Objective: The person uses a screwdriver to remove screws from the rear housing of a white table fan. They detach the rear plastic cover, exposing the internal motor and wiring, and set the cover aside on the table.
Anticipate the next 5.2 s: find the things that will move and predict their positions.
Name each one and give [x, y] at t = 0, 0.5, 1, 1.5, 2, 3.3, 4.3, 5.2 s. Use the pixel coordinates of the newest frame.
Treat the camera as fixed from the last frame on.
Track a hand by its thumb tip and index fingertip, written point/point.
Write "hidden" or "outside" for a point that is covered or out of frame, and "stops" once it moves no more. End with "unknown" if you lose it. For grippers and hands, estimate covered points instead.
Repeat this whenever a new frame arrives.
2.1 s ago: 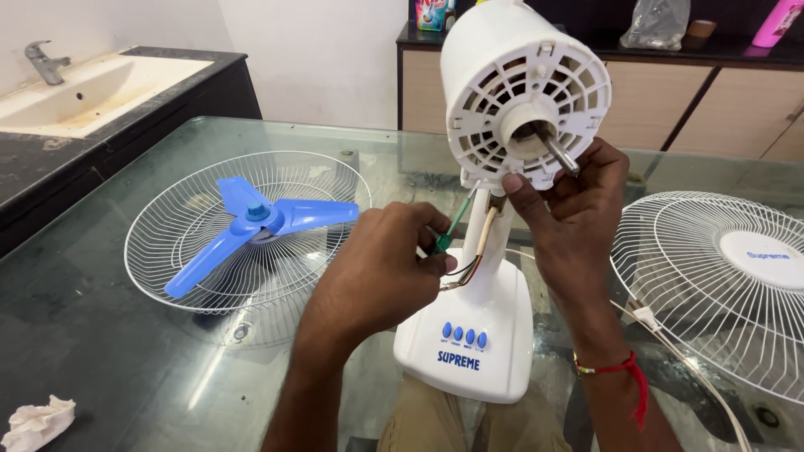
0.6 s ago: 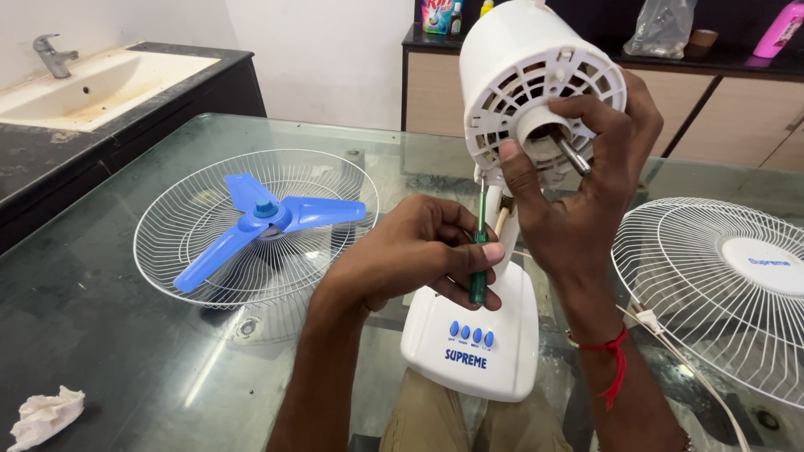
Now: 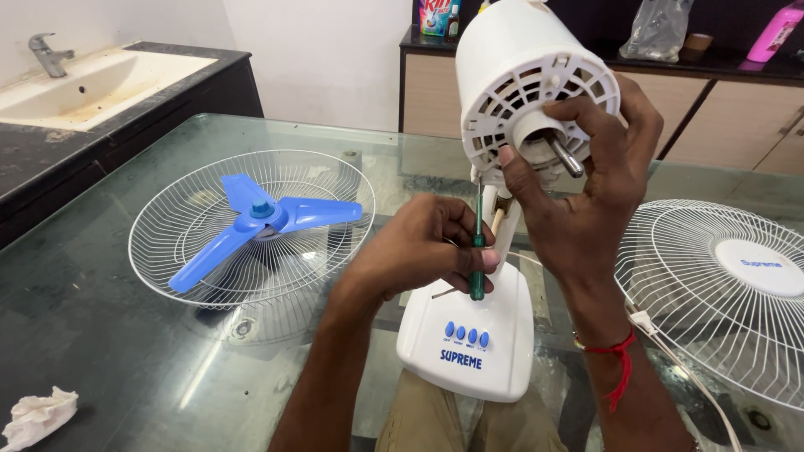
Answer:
white table fan body: [498, 201] [499, 200] [499, 199] [494, 198] [498, 180] [493, 203] stops
round white slotted motor cover: [540, 123] [544, 116] [548, 116] [549, 116] [553, 112] [550, 116] [540, 124] [536, 124]
left hand: [496, 260]/[485, 249] [495, 254]/[487, 244] [491, 255]/[488, 241] [480, 249]/[476, 232] [489, 249]/[480, 227] [476, 275]/[473, 264] [483, 248]/[482, 255] [484, 238]/[491, 236]
right hand: [502, 150]/[554, 112] [512, 139]/[557, 96] [520, 139]/[564, 92] [512, 170]/[564, 99] [500, 176]/[575, 110] [507, 178]/[570, 114] [497, 173]/[553, 122] [493, 169]/[547, 124]

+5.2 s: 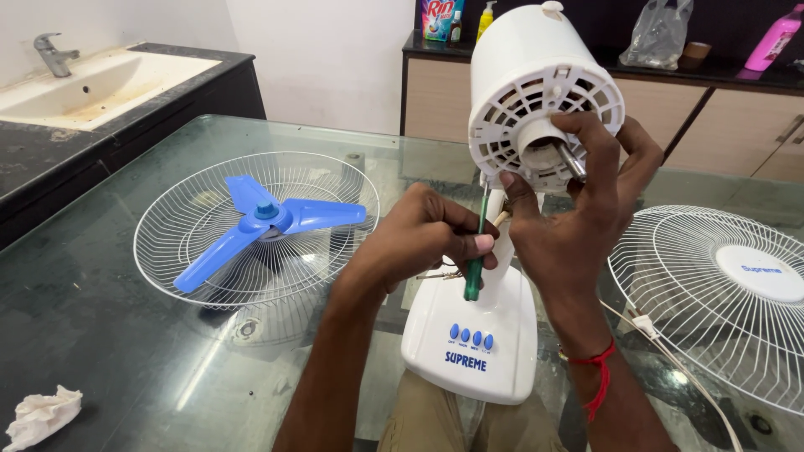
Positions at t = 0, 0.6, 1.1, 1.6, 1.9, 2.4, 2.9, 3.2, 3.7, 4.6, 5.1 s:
white table fan body: [499, 205] [508, 204] [517, 191] [516, 190] [519, 190] [505, 189] [505, 206] stops
green screwdriver: [479, 244] [479, 235] [480, 237] [480, 235] [481, 240] [445, 228] [471, 208] [470, 201] [467, 193] [480, 185] [484, 189]
round white slotted motor cover: [545, 128] [557, 123] [556, 127] [559, 127] [563, 128] [569, 125] [580, 122] [578, 123] [579, 120] [591, 120] [590, 118]
left hand: [491, 240]/[498, 239] [488, 243]/[491, 225] [486, 243]/[484, 234] [486, 245]/[485, 238] [490, 242]/[485, 241] [437, 252]/[442, 250] [433, 230]/[474, 201] [426, 226]/[477, 187] [444, 204]/[476, 174] [461, 186]/[459, 191] [461, 190]/[470, 196]
right hand: [501, 173]/[556, 128] [522, 167]/[574, 121] [506, 191]/[580, 125] [500, 186]/[580, 129] [502, 180]/[584, 129] [514, 186]/[588, 117] [545, 193]/[600, 109] [542, 191]/[595, 106] [540, 190]/[576, 122] [548, 188]/[583, 128] [552, 186]/[581, 132]

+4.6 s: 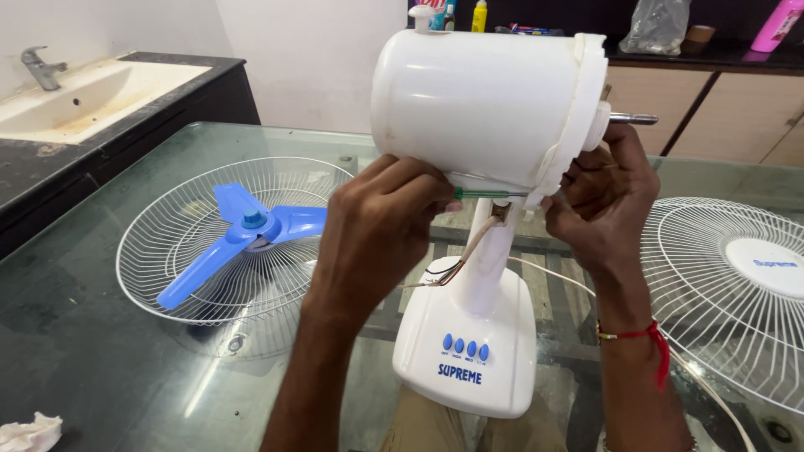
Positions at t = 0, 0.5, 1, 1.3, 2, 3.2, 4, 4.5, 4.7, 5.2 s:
white table fan body: [495, 213] [496, 212] [499, 215] [503, 217] [504, 215] [501, 216] [511, 204] [500, 193] stops
green screwdriver: [462, 193] [467, 198] [460, 195] [469, 210] [456, 192] [379, 173] [479, 231] [494, 244] [497, 245] [504, 240]
round white slotted motor cover: [580, 119] [580, 118] [573, 124] [567, 128] [561, 127] [550, 131] [549, 135] [574, 139] [574, 134] [593, 138]
left hand: [442, 194]/[440, 201] [443, 199]/[452, 206] [448, 198]/[448, 189] [445, 224]/[450, 227] [437, 191]/[442, 189] [380, 185]/[375, 155] [517, 186]/[479, 157] [534, 192]/[497, 170] [538, 195]/[506, 171] [539, 193]/[519, 175]
right hand: [538, 193]/[571, 128] [542, 191]/[570, 133] [536, 199]/[570, 136] [533, 197]/[568, 136] [533, 198]/[566, 137] [551, 182]/[589, 115] [556, 185]/[568, 144] [572, 188]/[587, 141] [574, 188]/[586, 141] [539, 204]/[650, 82]

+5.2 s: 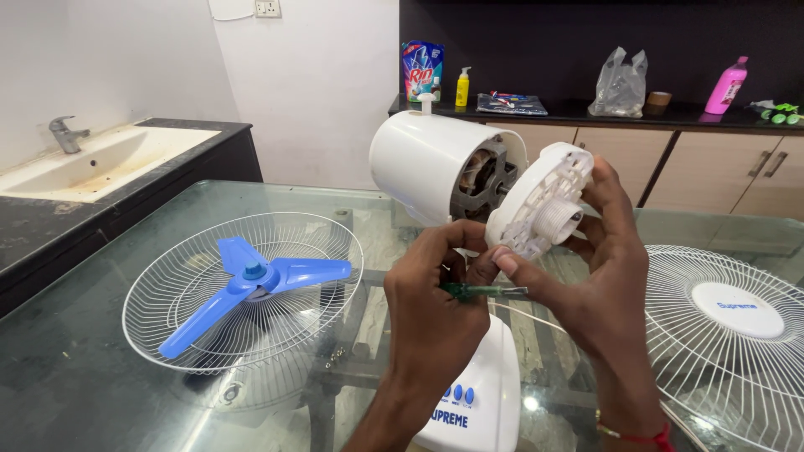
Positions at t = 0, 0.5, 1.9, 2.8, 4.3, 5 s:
green screwdriver: [477, 290] [463, 298] [385, 285] [388, 300] [391, 308] [385, 288]
round white slotted motor cover: [543, 206] [552, 213] [611, 266] [562, 275] [552, 271] [546, 283]
left hand: [503, 251]/[486, 236] [497, 284]/[491, 239] [409, 316]/[387, 300] [379, 309]/[382, 305] [401, 319]/[392, 316] [384, 298]/[381, 291]
right hand: [505, 260]/[586, 160] [511, 243]/[608, 167] [601, 271]/[655, 234] [542, 282]/[605, 254] [546, 295]/[568, 281] [579, 275]/[597, 267]

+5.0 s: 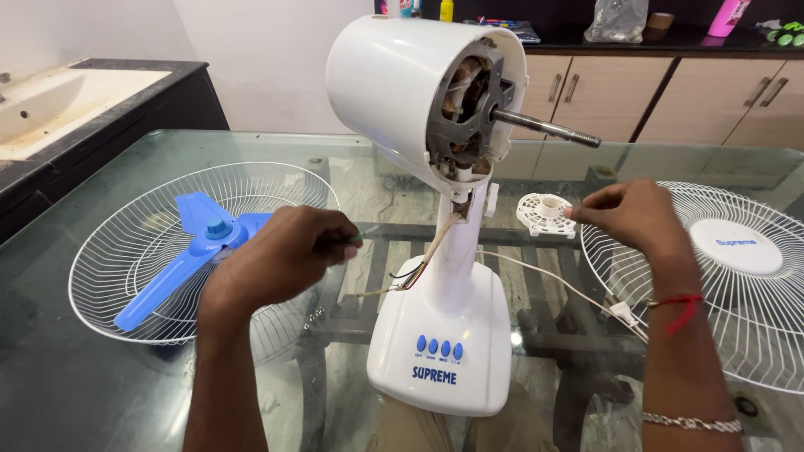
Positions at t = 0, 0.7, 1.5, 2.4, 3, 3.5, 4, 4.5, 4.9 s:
green screwdriver: [352, 240] [401, 263] [620, 273] [600, 320] stops
left hand: [356, 251]/[353, 244] [392, 251]/[395, 232] [453, 232]/[428, 201] [469, 231]/[435, 204] [467, 234]/[435, 207] [456, 203]/[340, 114] [481, 186]/[377, 101] [469, 189]/[399, 88] [479, 214]/[383, 153]
right hand: [570, 218]/[589, 209] [534, 280]/[550, 247] [622, 275]/[620, 261] [605, 309]/[603, 313] [588, 309]/[608, 310] [515, 197]/[538, 115] [495, 226]/[517, 143] [486, 255]/[521, 145] [524, 198]/[532, 157]

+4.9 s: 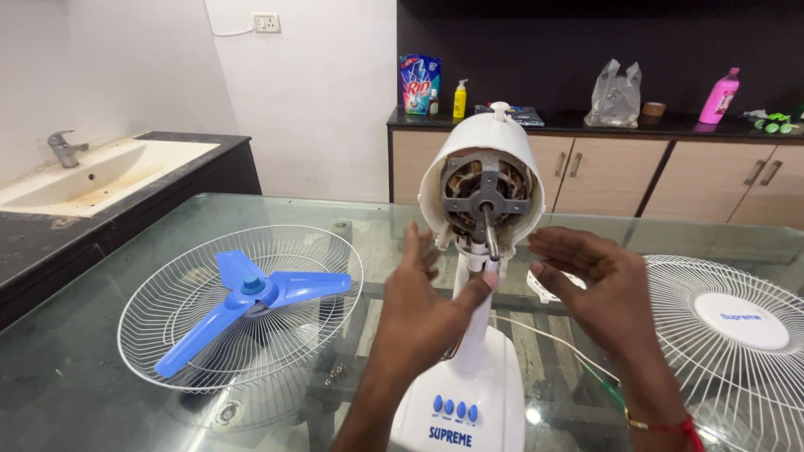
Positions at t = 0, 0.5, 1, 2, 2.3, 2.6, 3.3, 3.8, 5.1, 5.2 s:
white table fan body: [479, 270] [481, 271] [477, 277] [465, 279] [461, 278] [479, 280] [477, 284] [471, 286] [465, 278] [465, 279]
left hand: [493, 282]/[410, 226] [505, 298]/[478, 246] [492, 294]/[471, 246] [458, 307]/[434, 270] [477, 331]/[434, 291] [467, 323]/[460, 302] [468, 316]/[475, 275] [455, 325]/[453, 272] [474, 312]/[464, 248] [476, 313]/[463, 247]
right hand: [532, 269]/[538, 233] [495, 281]/[494, 250] [502, 280]/[502, 257] [485, 279]/[502, 261] [468, 299]/[470, 249] [483, 305]/[478, 255] [464, 314]/[500, 274] [465, 314]/[488, 268] [461, 304]/[478, 273] [458, 307]/[477, 277]

